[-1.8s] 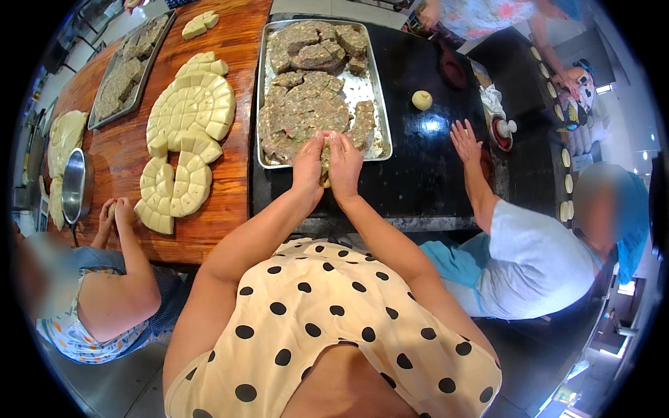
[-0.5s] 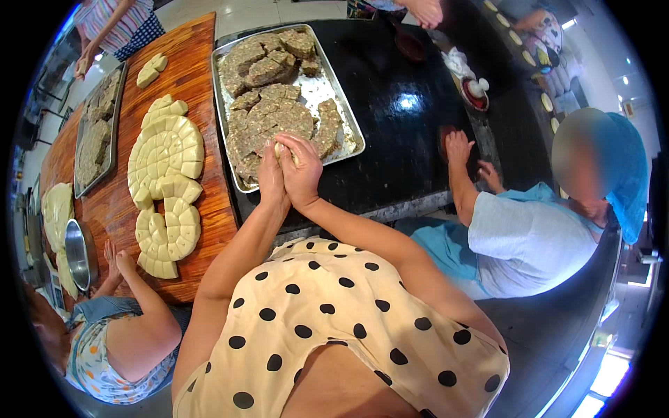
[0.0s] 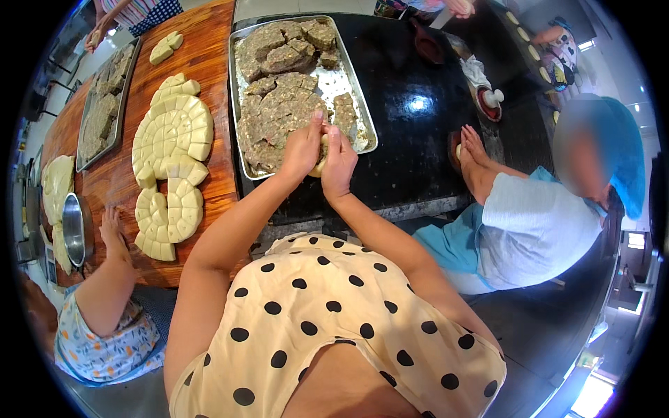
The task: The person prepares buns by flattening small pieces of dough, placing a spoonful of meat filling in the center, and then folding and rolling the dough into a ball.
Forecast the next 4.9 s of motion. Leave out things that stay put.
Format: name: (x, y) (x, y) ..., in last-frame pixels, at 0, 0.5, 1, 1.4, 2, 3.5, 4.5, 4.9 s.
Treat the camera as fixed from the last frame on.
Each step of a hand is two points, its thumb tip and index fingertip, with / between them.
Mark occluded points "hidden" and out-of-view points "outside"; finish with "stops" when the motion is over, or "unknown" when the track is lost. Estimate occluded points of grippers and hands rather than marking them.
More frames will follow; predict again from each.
filled dough bun: (320, 155) (309, 162) (311, 156) (320, 179) (326, 171) (319, 170) (339, 172) (353, 165)
left hand: (313, 111)/(326, 136) (301, 138)/(313, 140) (296, 136)/(314, 138) (316, 152)/(329, 145) (310, 136)/(332, 140) (298, 135)/(323, 133) (324, 124)/(345, 137) (339, 131)/(353, 136)
right hand: (333, 129)/(318, 126) (315, 140)/(311, 130) (292, 178)/(326, 123) (302, 190)/(318, 144) (328, 156)/(321, 137) (316, 155)/(325, 138) (336, 159)/(334, 137) (347, 149)/(349, 142)

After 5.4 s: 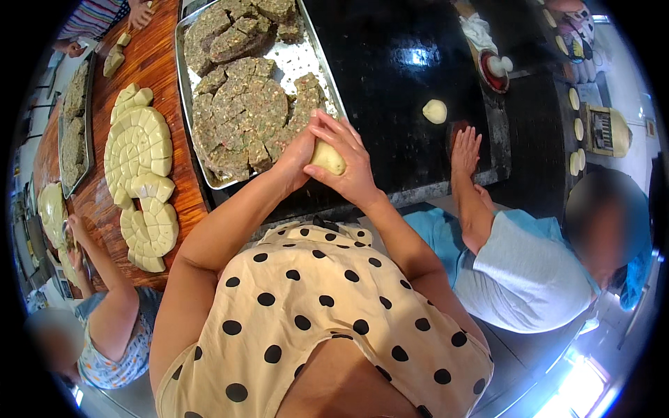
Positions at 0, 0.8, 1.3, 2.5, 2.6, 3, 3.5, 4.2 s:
filled dough bun: (327, 158) (405, 79) (399, 71) stops
pale dough piece: hidden hidden (162, 205) (173, 216) (181, 217) (306, 176) (370, 161) (364, 164)
pale dough piece: hidden hidden (172, 213) (178, 230) (185, 231) (300, 190) (339, 179) (339, 179)
pair of joined dough pieces: hidden hidden (172, 230) (168, 242) (174, 244) (273, 195) (301, 175) (301, 175)
pair of joined dough pieces: hidden hidden (164, 246) (167, 259) (171, 263) (244, 211) (257, 198) (261, 198)
left hand: (315, 109)/(339, 123) (290, 136)/(306, 141) (174, 250)/(173, 248) (159, 271)/(162, 255) (162, 274)/(163, 256) (228, 216)/(244, 201) (300, 207)/(298, 191) (335, 200)/(346, 181)
right hand: (308, 164)/(317, 128) (423, 62)/(405, 57) (255, 149)/(252, 147) (171, 220)/(175, 216) (181, 219)/(182, 218) (305, 179)/(305, 172) (371, 173)/(378, 156) (367, 137)/(387, 123)

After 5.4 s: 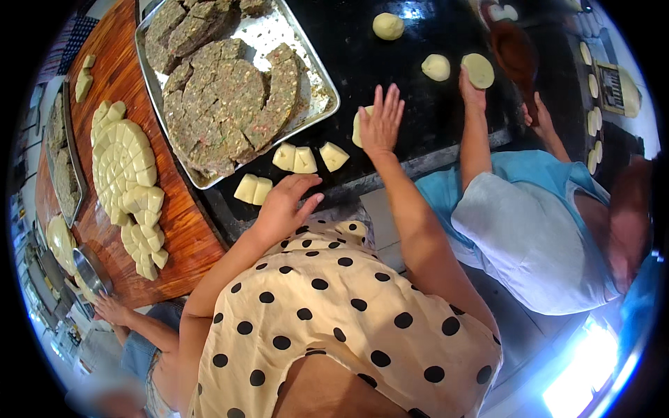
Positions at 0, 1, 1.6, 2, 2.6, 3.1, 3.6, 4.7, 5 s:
pale dough piece: (365, 126) (327, 154) (277, 170) (257, 182) (240, 139) (275, 136) (295, 144) (278, 141) (267, 142)
chunk of meat filling: (282, 57) (282, 57) (297, 65) (293, 50) (239, 133) (281, 142) (302, 151) (284, 147) (270, 146)
left hand: (320, 199)/(320, 182) (293, 131)/(320, 129) (273, 172)/(283, 162) (247, 179)/(260, 167) (210, 117)/(235, 99) (247, 124)/(270, 100) (280, 127)/(290, 105) (271, 120)/(281, 107) (248, 105)/(284, 107)
right hand: (357, 106)/(381, 85) (343, 139)/(344, 131) (281, 62)/(295, 52) (277, 49)/(291, 33) (238, 152)/(221, 113) (314, 101)/(281, 89) (327, 115)/(305, 98) (295, 122)/(288, 104) (275, 111)/(264, 110)

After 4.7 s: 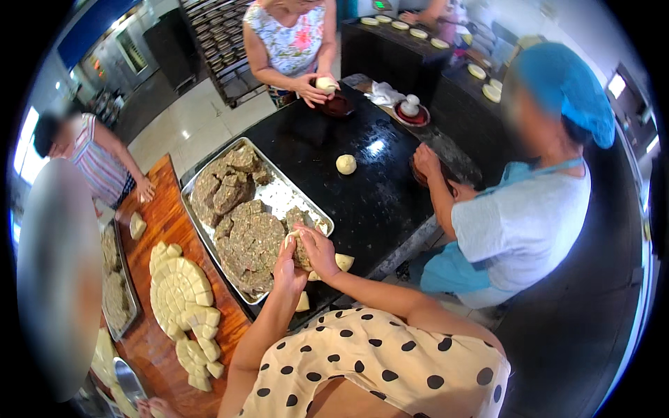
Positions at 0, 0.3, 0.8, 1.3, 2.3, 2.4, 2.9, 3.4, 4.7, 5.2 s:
pale dough piece: (297, 249) (290, 253) (284, 247) (286, 246) (291, 245) (289, 240) (286, 242) (284, 240) (299, 256) (298, 259)
chunk of meat filling: (301, 252) (294, 255) (286, 249) (287, 249) (287, 247) (284, 240) (281, 244) (279, 239) (296, 262) (295, 262)
left hand: (289, 237)/(293, 230) (273, 232)/(295, 231) (269, 238)/(283, 236) (272, 233)/(293, 234) (262, 226)/(285, 229) (256, 229)/(277, 222) (260, 224)/(276, 224) (260, 232)/(276, 225) (296, 246)/(299, 232) (284, 238)/(299, 231)
right hand: (303, 232)/(296, 225) (290, 228)/(284, 233) (288, 234)/(285, 228) (292, 236)/(286, 236) (289, 225)/(283, 227) (289, 219)/(282, 221) (285, 219)/(275, 219) (286, 222)/(279, 221) (291, 277)/(284, 223) (290, 271)/(282, 224)

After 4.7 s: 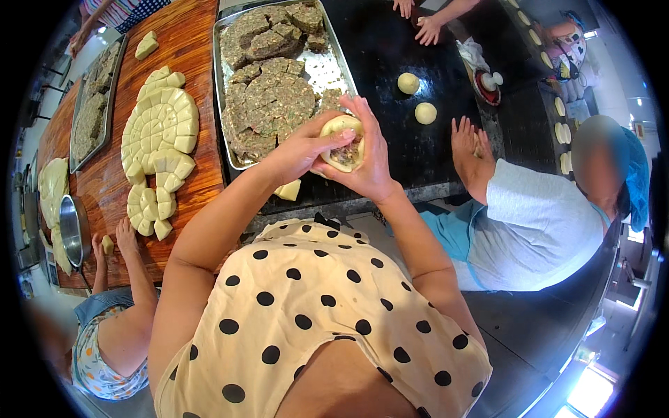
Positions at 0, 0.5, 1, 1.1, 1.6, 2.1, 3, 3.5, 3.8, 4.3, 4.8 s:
pale dough piece: (343, 143) (341, 146) (330, 148) (326, 145) (313, 147) (324, 151) (336, 144) (330, 144) (338, 156) (324, 150) (324, 170)
chunk of meat filling: (344, 149) (347, 149) (332, 142) (330, 147) (322, 150) (329, 153) hidden hidden hidden hidden hidden
left hand: (347, 131)/(351, 118) (342, 114)/(356, 117) (318, 111)/(342, 108) (292, 95)/(336, 99) (298, 108)/(336, 117) (303, 105)/(338, 114) (310, 108)/(344, 114) (317, 105)/(345, 115) (330, 94)/(362, 116) (317, 97)/(346, 115) (300, 122)/(327, 129)
right hand: (319, 161)/(354, 99) (327, 154)/(359, 98) (342, 135)/(369, 86) (309, 160)/(342, 91) (305, 148)/(311, 131) (309, 151)/(318, 141) (318, 140)/(330, 139) (333, 136)/(341, 111) (345, 141)/(344, 122) (313, 147)/(328, 112) (320, 140)/(318, 133)

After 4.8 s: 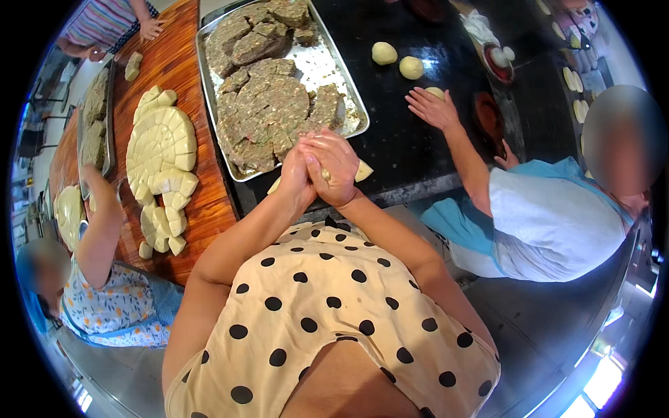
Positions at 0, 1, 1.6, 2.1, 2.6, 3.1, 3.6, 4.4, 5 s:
pale dough piece: (325, 172) (405, 90) stops
pale dough piece: (363, 170) (357, 170) (382, 170) (365, 173) (372, 168) (387, 166) (377, 164) (358, 174) (316, 170)
left hand: (290, 130)/(322, 130) (341, 186)/(342, 190) (370, 176)/(366, 168) (361, 182)/(359, 178) (342, 192)/(347, 192) (324, 196)/(332, 194) (340, 192)/(347, 194) (328, 138)/(353, 148) (290, 151)/(314, 153)
right hand: (309, 152)/(305, 145) (352, 180)/(362, 157) (390, 156)/(391, 149) (370, 144)/(393, 131) (375, 127)/(395, 114) (361, 141)/(380, 124) (390, 147)/(407, 138) (369, 160)/(370, 156) (317, 93)/(340, 88)

